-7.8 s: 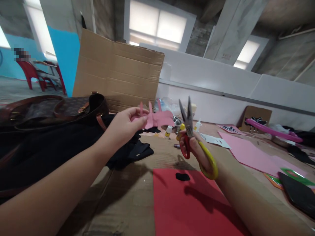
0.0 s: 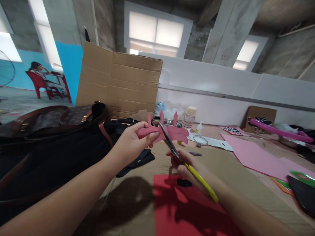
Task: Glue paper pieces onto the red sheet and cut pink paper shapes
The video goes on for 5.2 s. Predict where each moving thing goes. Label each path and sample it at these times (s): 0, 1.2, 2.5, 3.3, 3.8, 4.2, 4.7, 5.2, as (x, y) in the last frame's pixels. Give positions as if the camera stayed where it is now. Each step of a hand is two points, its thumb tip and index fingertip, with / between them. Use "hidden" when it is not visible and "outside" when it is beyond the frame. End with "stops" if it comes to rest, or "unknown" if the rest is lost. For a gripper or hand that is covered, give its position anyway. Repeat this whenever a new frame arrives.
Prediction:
left hand: (163, 134)/(154, 134) (166, 135)/(157, 137) (166, 136)/(159, 135) (165, 136)/(157, 139) (164, 135)/(155, 139) (165, 135)/(156, 139) (165, 136)/(157, 140) (165, 137)/(157, 143)

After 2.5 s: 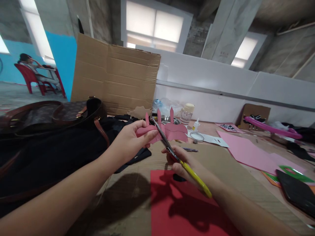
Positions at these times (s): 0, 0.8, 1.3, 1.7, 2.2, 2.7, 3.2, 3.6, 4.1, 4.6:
pink paper cutout: (166, 132) (165, 132) (166, 131) (165, 131) (166, 130) (162, 128) (143, 121) (158, 131) (166, 146) (166, 148)
scissors with yellow and red handles: (171, 150) (172, 150) (172, 150) (172, 150) (173, 150) (173, 148) (175, 145) (159, 157) (153, 161) (153, 161)
left hand: (162, 132)/(155, 132) (161, 132)/(153, 135) (160, 132)/(151, 136) (161, 131)/(152, 135) (162, 132)/(154, 136) (161, 133)/(153, 139) (145, 117)/(143, 119) (158, 129)/(155, 135) (167, 144)/(166, 150) (167, 147)/(168, 151)
right hand: (170, 166)/(163, 156) (171, 165)/(164, 155) (171, 164)/(164, 156) (171, 163)/(164, 156) (172, 163)/(164, 155) (173, 162)/(164, 153) (169, 154)/(169, 145) (164, 165)/(160, 154) (168, 150)/(169, 143) (168, 148)/(168, 149)

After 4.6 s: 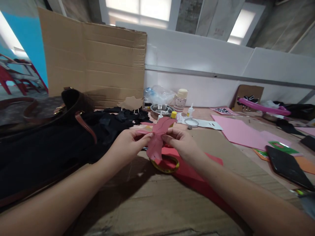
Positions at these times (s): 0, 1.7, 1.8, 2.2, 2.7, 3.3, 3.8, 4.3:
pink paper cutout: (157, 137) hidden (160, 148) (155, 145) (158, 121) (137, 114) (141, 132) (149, 127)
scissors with yellow and red handles: (149, 152) (149, 152) (149, 152) (149, 152) (147, 148) (161, 136) (162, 135) (175, 119)
right hand: (158, 136)/(160, 138) (165, 107)/(165, 106) (165, 104)/(166, 103) (171, 112)/(170, 117) (163, 157)/(157, 148) (168, 145)/(162, 130) (166, 148)/(164, 130) (167, 127)/(173, 116)

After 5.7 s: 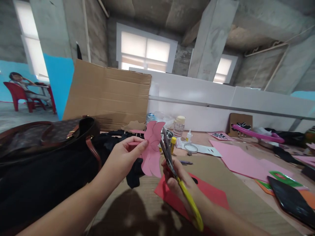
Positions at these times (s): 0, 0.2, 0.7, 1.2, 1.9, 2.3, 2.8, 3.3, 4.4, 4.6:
pink paper cutout: (152, 147) (155, 152) (160, 154) stops
left hand: (152, 141)/(148, 147) (154, 144)/(150, 150) (159, 148)/(154, 153) (162, 153)/(154, 159) (160, 154)/(153, 159) (161, 154)/(152, 159) (161, 155)/(152, 159) (160, 155)/(152, 159) (158, 152)/(152, 158) (158, 152)/(152, 158)
right hand: (167, 179)/(162, 168) (166, 179)/(160, 168) (170, 178)/(161, 171) (169, 178)/(160, 164) (167, 178)/(161, 168) (167, 177)/(162, 167) (167, 179)/(163, 169) (169, 178)/(162, 165) (168, 177)/(162, 162) (168, 178)/(162, 161)

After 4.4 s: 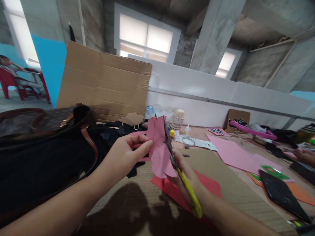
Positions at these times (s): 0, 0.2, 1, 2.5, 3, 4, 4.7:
pink paper cutout: (159, 146) (159, 146) (159, 147) (156, 146) (153, 145) (150, 143) (147, 143)
left hand: (158, 143)/(151, 148) (157, 143)/(151, 148) (157, 143)/(151, 149) (157, 137)/(150, 143) (156, 135)/(148, 141) (152, 133)/(145, 141) (149, 131)/(143, 139)
right hand: (166, 168)/(160, 153) (166, 169)/(161, 152) (167, 168)/(161, 152) (167, 168)/(160, 159) (167, 169)/(161, 162) (167, 172)/(160, 164) (165, 173)/(159, 165)

